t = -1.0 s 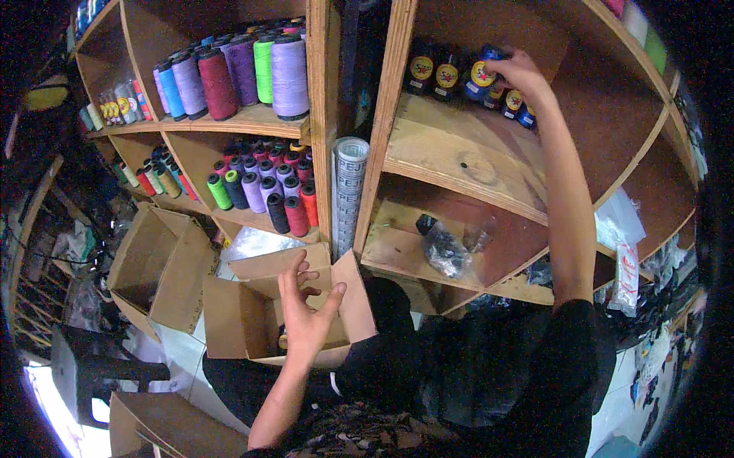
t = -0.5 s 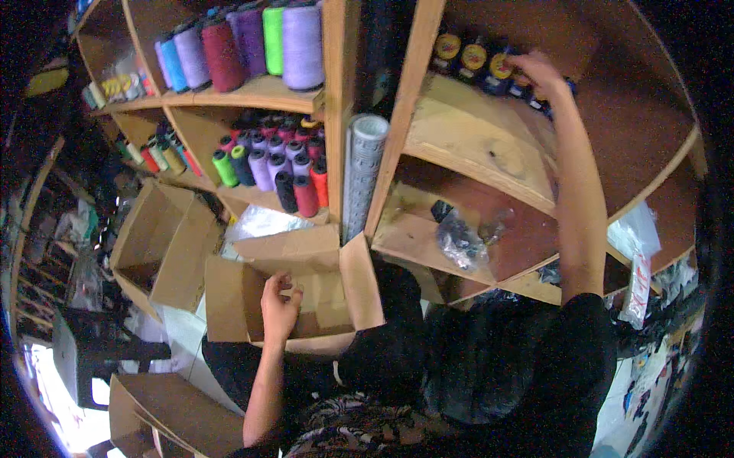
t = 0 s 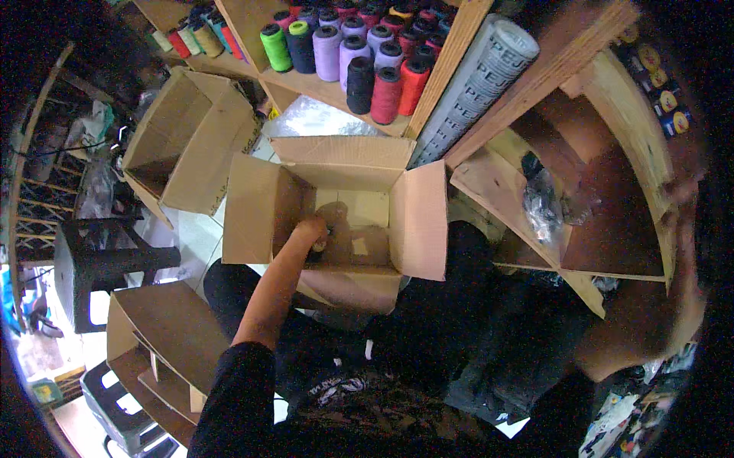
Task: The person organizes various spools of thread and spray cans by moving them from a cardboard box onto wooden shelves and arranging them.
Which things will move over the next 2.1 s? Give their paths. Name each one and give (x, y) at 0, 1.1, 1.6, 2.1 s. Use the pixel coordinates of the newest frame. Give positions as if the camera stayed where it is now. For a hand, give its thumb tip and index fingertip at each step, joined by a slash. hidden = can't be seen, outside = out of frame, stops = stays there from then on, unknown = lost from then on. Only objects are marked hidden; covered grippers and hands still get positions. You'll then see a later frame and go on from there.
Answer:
black thread spool with yellow label: (319, 242) hidden (664, 79) (658, 69)
left hand: (329, 235)/(326, 223) (370, 278)/(368, 232) (322, 283)/(327, 274) (323, 277)/(323, 276)

